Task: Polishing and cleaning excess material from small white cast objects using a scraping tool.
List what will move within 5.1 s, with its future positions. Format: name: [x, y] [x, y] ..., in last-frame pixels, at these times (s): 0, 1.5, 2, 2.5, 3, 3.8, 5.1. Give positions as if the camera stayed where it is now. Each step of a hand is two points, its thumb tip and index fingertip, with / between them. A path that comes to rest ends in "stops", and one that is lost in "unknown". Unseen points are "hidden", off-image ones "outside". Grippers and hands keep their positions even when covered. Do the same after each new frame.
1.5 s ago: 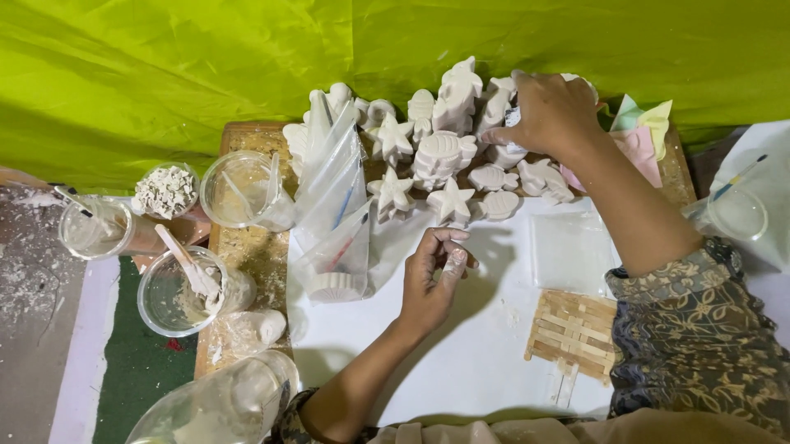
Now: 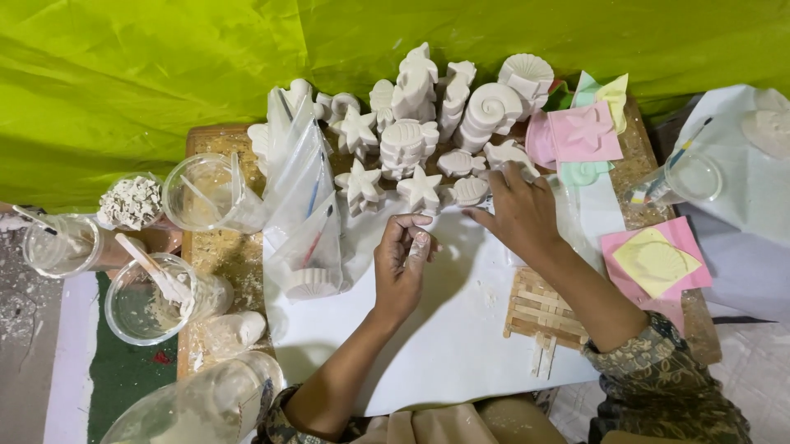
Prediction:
small white plaster fish: [468, 191] [441, 223] [434, 220] [435, 231] [445, 241] [449, 247] [449, 248]
folded gray-green sandpaper: hidden [547, 220] [499, 221] [486, 226] [474, 234] [491, 237] [494, 242]
left hand: [420, 233]/[427, 223] [429, 225]/[436, 213] [423, 228]/[432, 215] [423, 232]/[436, 215] [434, 242]/[446, 225] [437, 247]/[448, 227] [445, 255]/[444, 226]
right hand: [469, 210]/[489, 179] [585, 184]/[537, 154] [505, 223]/[495, 204] [491, 231]/[482, 212] [471, 233]/[466, 222] [492, 231]/[477, 223] [501, 234]/[478, 232]

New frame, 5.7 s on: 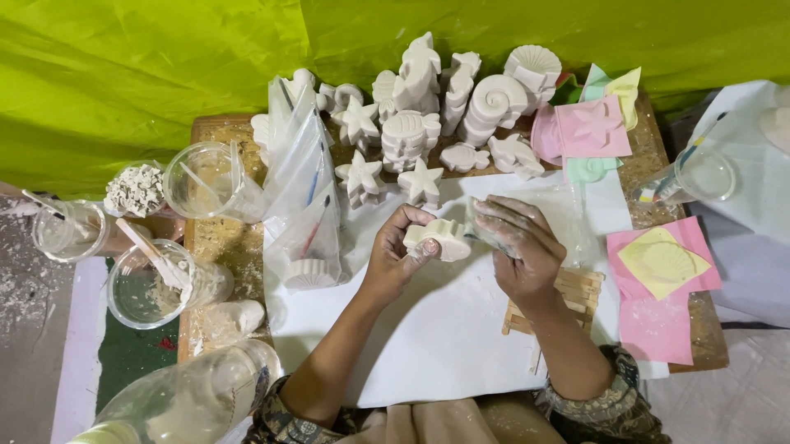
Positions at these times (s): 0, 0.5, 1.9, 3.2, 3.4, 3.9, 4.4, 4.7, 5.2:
folded gray-green sandpaper: [489, 229] [471, 231] [482, 236] [489, 234] [489, 231] [487, 240] [487, 233] [487, 233] [481, 237]
right hand: [492, 227]/[475, 221] [465, 235]/[458, 230] [485, 231]/[471, 235] [485, 228]/[481, 230] [485, 218]/[479, 221] [483, 232]/[477, 234] [486, 227]/[478, 228] [486, 225]/[477, 226] [479, 227]/[471, 230]

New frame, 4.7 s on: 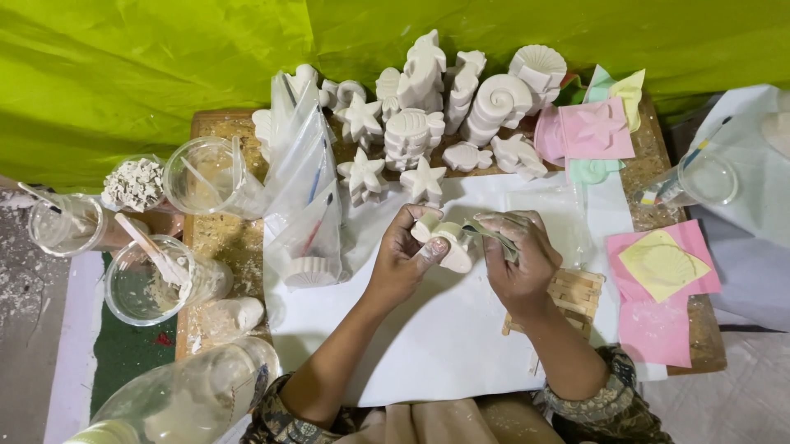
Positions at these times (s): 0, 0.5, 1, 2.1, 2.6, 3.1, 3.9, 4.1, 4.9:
folded gray-green sandpaper: [492, 234] [486, 238] [502, 227] [492, 233] [488, 238] [499, 226] [494, 230] [486, 236] [474, 237]
left hand: [444, 239]/[437, 215] [444, 241]/[437, 214] [436, 231]/[434, 200] [439, 234]/[435, 198] [439, 232]/[435, 198] [439, 233]/[433, 198] [436, 233]/[424, 206] [434, 232]/[424, 207] [427, 229]/[425, 195]
right hand: [491, 227]/[482, 227] [485, 228]/[476, 231] [505, 222]/[491, 218] [503, 227]/[478, 228] [497, 231]/[473, 234] [503, 217]/[484, 216] [496, 222]/[480, 223] [483, 228]/[471, 229] [472, 235]/[466, 227]

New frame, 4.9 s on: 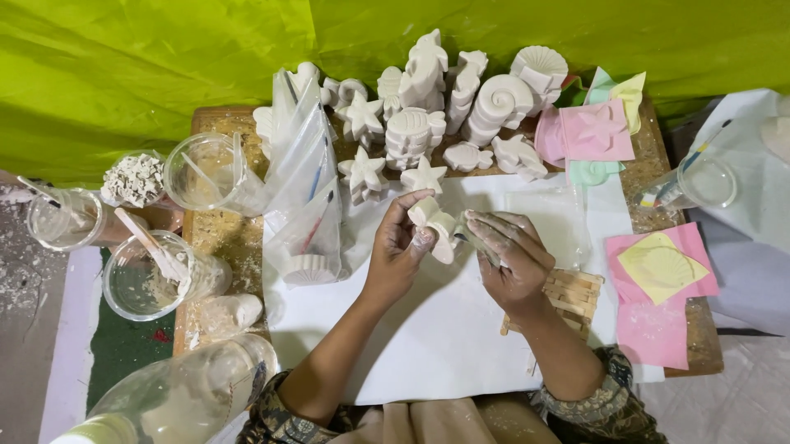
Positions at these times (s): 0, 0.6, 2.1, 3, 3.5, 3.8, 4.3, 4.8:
folded gray-green sandpaper: [474, 236] [491, 225] [480, 237] [471, 233] [466, 221] [497, 229] [484, 229] [473, 224]
left hand: [426, 228]/[425, 194] [435, 237]/[435, 198] [423, 221]/[426, 188] [429, 228]/[432, 208] [427, 232]/[436, 215] [437, 232]/[443, 209] [441, 243]/[433, 215] [441, 239]/[432, 215]
right hand: [472, 234]/[465, 226] [498, 220]/[478, 212] [481, 234]/[468, 236] [465, 233]/[458, 219] [462, 223]/[460, 214] [496, 221]/[490, 210] [481, 233]/[474, 226] [476, 224]/[469, 223]

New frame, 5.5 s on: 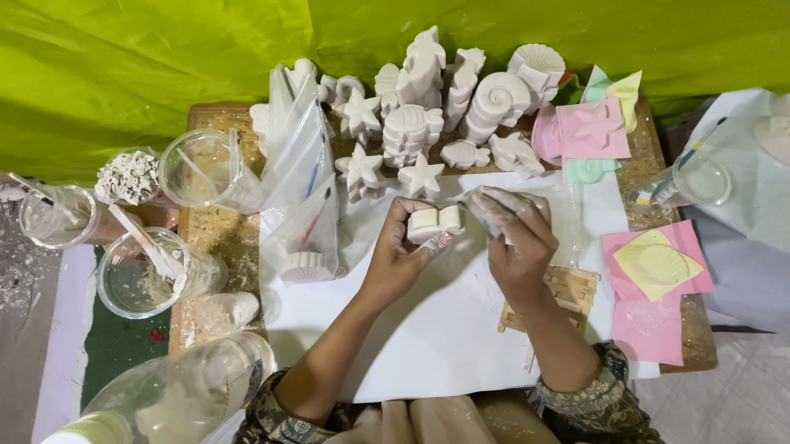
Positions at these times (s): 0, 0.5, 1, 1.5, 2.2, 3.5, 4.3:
folded gray-green sandpaper: [484, 213] [501, 211] [483, 227] [483, 227] [487, 231] [484, 221] [498, 214]
left hand: [447, 237]/[429, 214] [453, 242]/[431, 214] [448, 244]/[427, 210] [450, 246]/[429, 213] [449, 247]/[429, 216] [448, 245]/[425, 208] [442, 242]/[415, 203]
right hand: [492, 209]/[474, 202] [509, 206]/[493, 204] [486, 228]/[471, 228] [486, 229]/[472, 229] [485, 235]/[477, 234] [489, 215]/[472, 218] [510, 212]/[490, 210]

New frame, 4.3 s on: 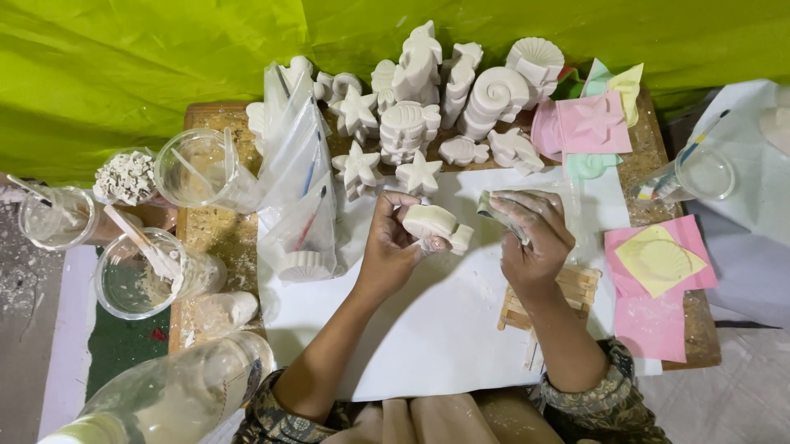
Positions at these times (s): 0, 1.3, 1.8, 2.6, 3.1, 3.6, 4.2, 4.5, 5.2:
small white plaster fish: [437, 228] [450, 237] [437, 222] [454, 237] [445, 230] [445, 233] [430, 212] [432, 211] [440, 230]
folded gray-green sandpaper: [497, 212] [511, 203] [477, 228] [479, 218] [480, 219] [485, 220] [488, 206] [470, 224] [496, 221]
left hand: [441, 241]/[413, 202] [454, 252]/[437, 206] [444, 236]/[430, 196] [458, 251]/[451, 202] [453, 241]/[443, 206] [451, 240]/[444, 210] [425, 220]/[422, 189] [427, 222]/[423, 191] [441, 244]/[426, 196]
right hand: [509, 211]/[489, 209] [511, 197]/[505, 187] [467, 230]/[465, 229] [483, 216]/[476, 208] [483, 218]/[473, 218] [488, 218]/[469, 221] [483, 205]/[478, 189] [464, 222]/[463, 208] [489, 215]/[483, 202]

